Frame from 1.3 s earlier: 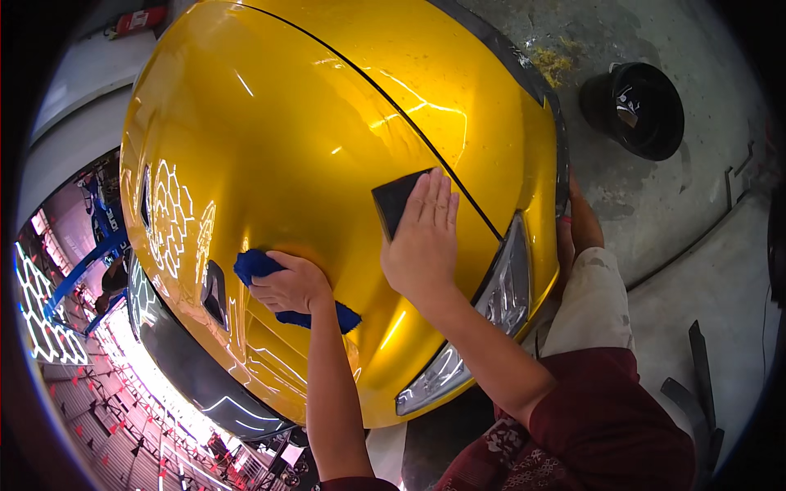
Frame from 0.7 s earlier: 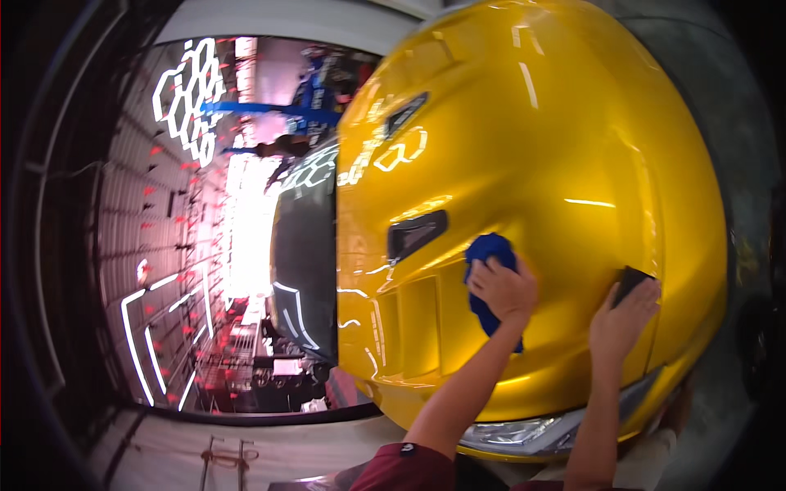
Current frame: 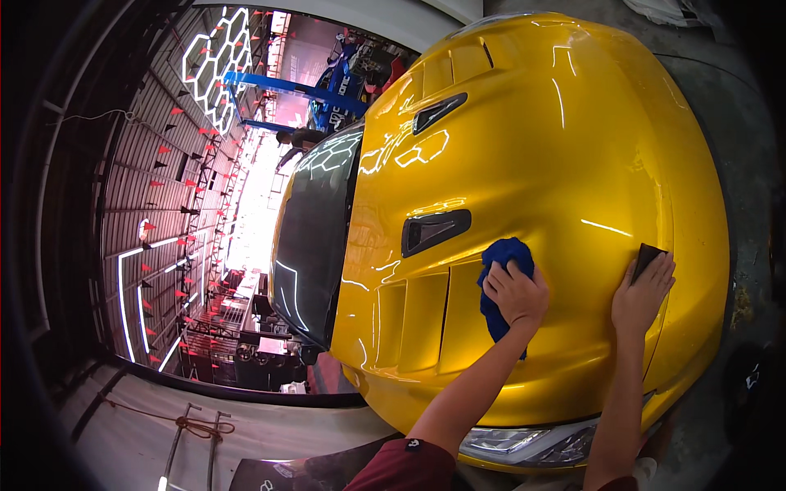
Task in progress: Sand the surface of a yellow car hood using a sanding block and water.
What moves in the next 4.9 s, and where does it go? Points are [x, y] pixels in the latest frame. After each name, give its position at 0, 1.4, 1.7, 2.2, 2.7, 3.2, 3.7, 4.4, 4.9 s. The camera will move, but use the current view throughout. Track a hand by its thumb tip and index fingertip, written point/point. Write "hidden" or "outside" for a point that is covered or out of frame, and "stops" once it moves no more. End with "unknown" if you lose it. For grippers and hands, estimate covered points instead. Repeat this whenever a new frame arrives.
black sanding block: [648, 261] [636, 262] [634, 263] [639, 183] [635, 189] [643, 293] [633, 301] [624, 314] [641, 247]
left hand: [530, 265]/[506, 263] [519, 250]/[490, 250] [517, 252]/[490, 254] [521, 261]/[491, 265] [503, 281]/[467, 281] [511, 280]/[477, 278] [513, 263]/[482, 264] stops
right hand: [634, 272]/[663, 260] [619, 262]/[661, 263] [616, 270]/[658, 259] [631, 198]/[659, 171] [630, 210]/[649, 168] [640, 311]/[658, 261] [621, 326]/[654, 282] [611, 306]/[651, 307] [623, 251]/[661, 235]

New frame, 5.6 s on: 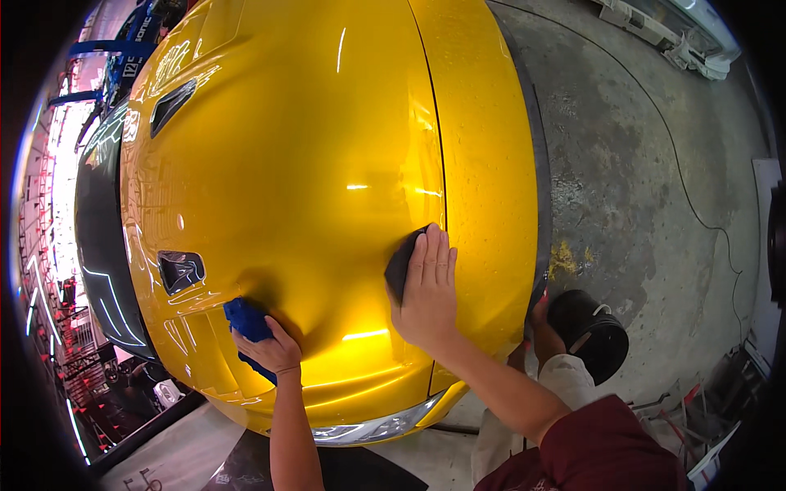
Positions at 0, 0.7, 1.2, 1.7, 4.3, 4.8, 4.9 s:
black sanding block: [405, 261] [407, 161] [407, 87] [411, 70] [602, 355] [665, 349] [674, 344]
left hand: [266, 317]/[232, 324] [272, 320]/[246, 321] [279, 338]/[246, 337] [282, 344]/[248, 347] [231, 309]/[201, 315] [291, 313]/[260, 307] [319, 325]/[289, 319]
right hand: [391, 269]/[430, 224] [393, 182]/[429, 140] [394, 104]/[424, 64] [394, 86]/[424, 48] [593, 343]/[592, 342] [658, 347]/[654, 349] [669, 340]/[661, 343]

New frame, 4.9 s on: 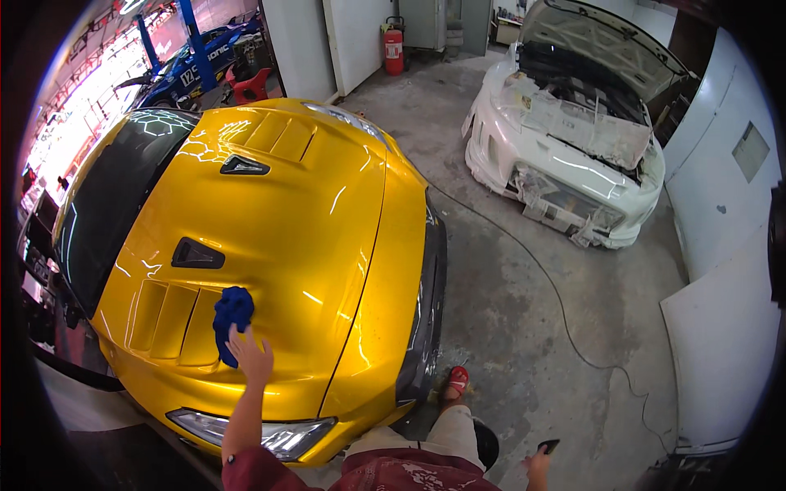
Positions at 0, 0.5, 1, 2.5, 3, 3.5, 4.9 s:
black sanding block: [549, 447] [572, 367] [510, 277] [371, 197] [371, 195] [368, 193] [362, 199]
left hand: [263, 343]/[248, 330] [391, 436]/[387, 441] [391, 398]/[393, 403] [308, 163]/[297, 160] stops
right hand: [541, 443]/[536, 449] [567, 365]/[564, 372] [508, 274]/[507, 281] [378, 209]/[375, 186] [374, 208]/[374, 185] [369, 200]/[373, 181] [362, 204]/[371, 184]

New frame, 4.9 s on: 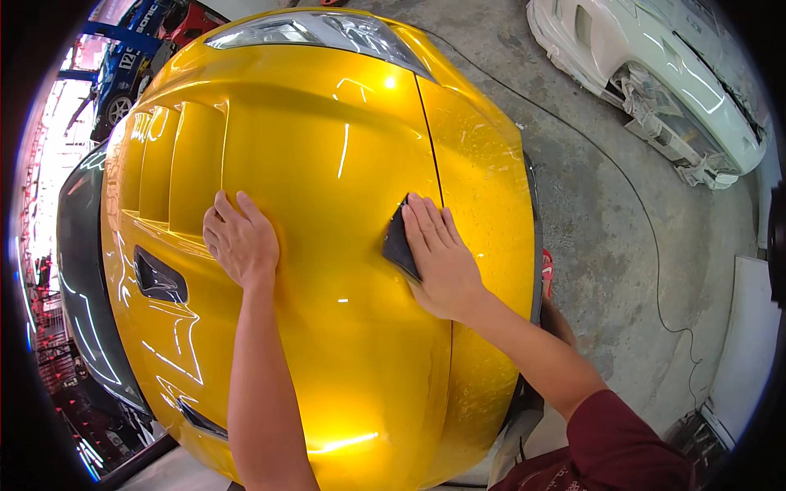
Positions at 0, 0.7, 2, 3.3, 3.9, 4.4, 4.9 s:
black sanding block: [403, 241] [419, 211] [409, 176] [427, 178] [420, 177] [405, 159] [408, 249]
right hand: [406, 248]/[413, 192] [420, 226]/[421, 176] [415, 218]/[409, 168] [433, 200]/[426, 154] [430, 197]/[419, 153] [410, 196]/[407, 146] [407, 252]/[407, 204]

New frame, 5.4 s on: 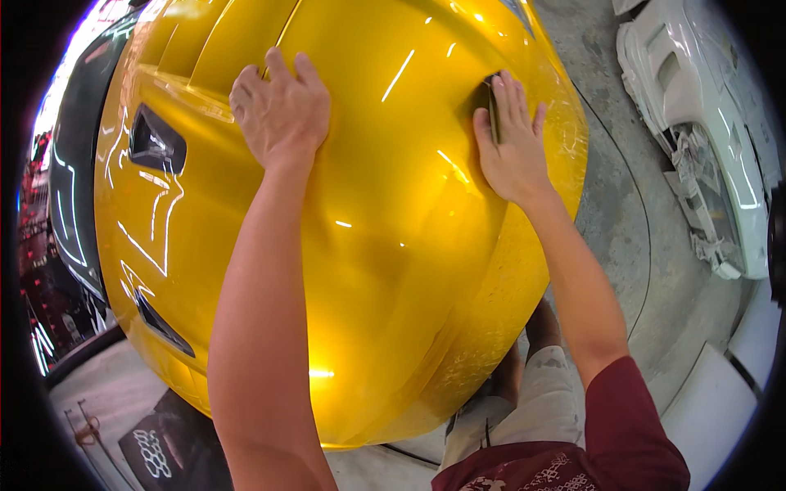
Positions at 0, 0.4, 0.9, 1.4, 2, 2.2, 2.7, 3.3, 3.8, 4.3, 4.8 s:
black sanding block: [494, 106] [512, 125] [509, 131] [488, 149] [479, 126] [468, 130] [477, 151] [513, 132] [546, 140] [502, 138] [490, 106]
right hand: [470, 134]/[493, 91] [490, 145]/[502, 102] [495, 142]/[504, 97] [481, 162]/[496, 113] [460, 163]/[481, 113] [457, 159]/[478, 106] [470, 159]/[487, 111] [502, 138]/[499, 95] [537, 152]/[531, 122] [502, 157]/[500, 101] [490, 141]/[495, 86]

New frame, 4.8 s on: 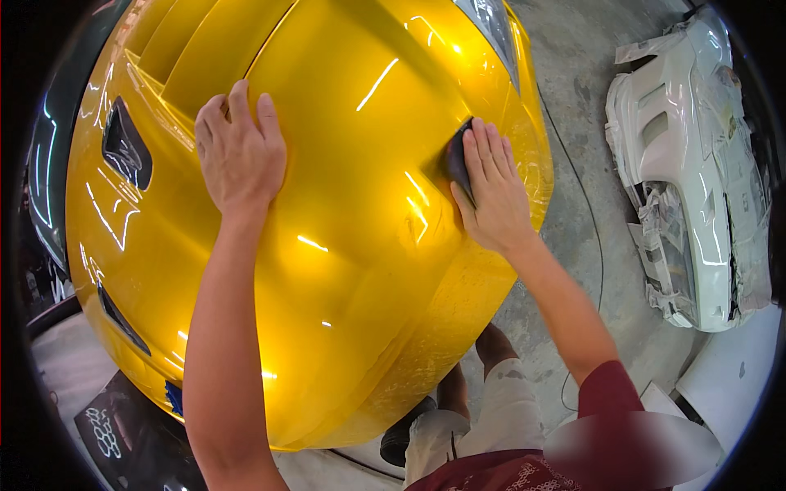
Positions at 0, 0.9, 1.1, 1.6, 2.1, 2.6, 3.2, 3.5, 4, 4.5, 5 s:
black sanding block: [462, 161] [424, 180] [381, 254] [434, 158] [437, 179] [473, 199] [477, 180] [443, 228] [471, 154] [453, 223] [472, 158]
left hand: [265, 102]/[241, 85] [264, 100]/[239, 83] [266, 101]/[241, 85] [263, 100]/[239, 84] [258, 106]/[236, 89] [259, 111]/[239, 94] [267, 104]/[240, 89] [269, 99]/[242, 88] [273, 79]/[250, 64] [273, 85]/[249, 71] [263, 99]/[237, 84]
right hand: [454, 195]/[471, 141] [398, 220]/[444, 170] [374, 261]/[418, 210] [408, 195]/[450, 154] [421, 195]/[456, 148] [468, 215]/[470, 159] [474, 202]/[471, 146] [436, 244]/[436, 188] [447, 180]/[470, 133] [439, 227]/[458, 176] [461, 187]/[472, 132]

